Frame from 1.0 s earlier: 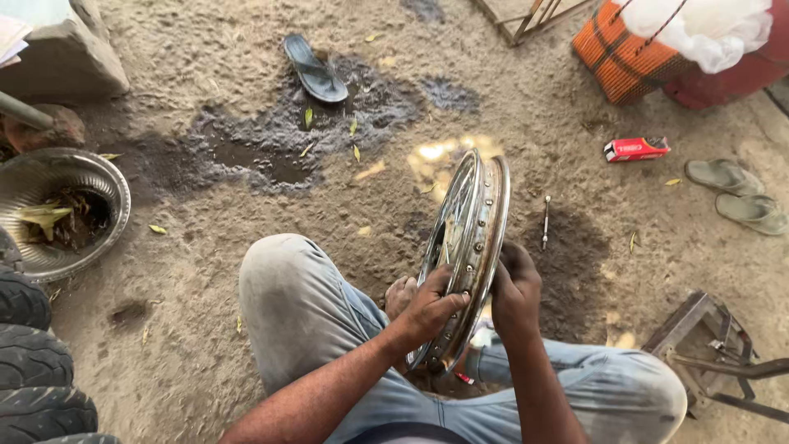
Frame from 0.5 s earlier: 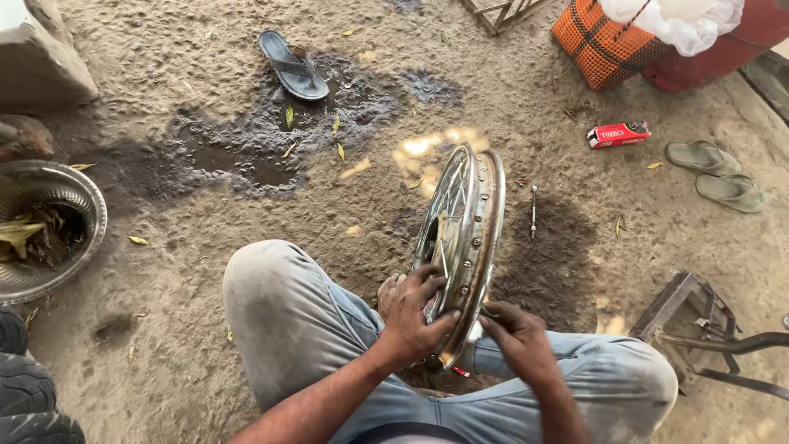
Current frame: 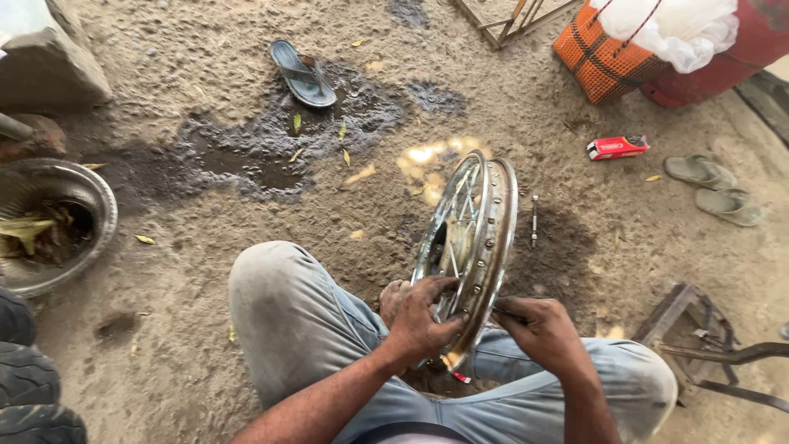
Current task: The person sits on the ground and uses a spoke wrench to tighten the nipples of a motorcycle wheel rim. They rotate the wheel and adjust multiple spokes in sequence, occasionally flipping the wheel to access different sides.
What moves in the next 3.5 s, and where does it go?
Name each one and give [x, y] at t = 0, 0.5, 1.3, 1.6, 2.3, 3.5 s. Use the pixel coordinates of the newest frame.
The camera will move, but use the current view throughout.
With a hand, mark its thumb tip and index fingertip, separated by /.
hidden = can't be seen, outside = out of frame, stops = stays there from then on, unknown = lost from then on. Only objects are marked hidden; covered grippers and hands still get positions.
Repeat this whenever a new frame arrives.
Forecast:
left hand: [463, 319]/[455, 281] [461, 317]/[461, 300] [456, 319]/[451, 301] [455, 319]/[450, 300] [460, 320]/[454, 295] [457, 341]/[452, 300]
right hand: [496, 317]/[493, 311] [502, 307]/[499, 297] [481, 317]/[480, 305] [474, 324]/[471, 312] [490, 314]/[488, 301] [485, 333]/[490, 332]

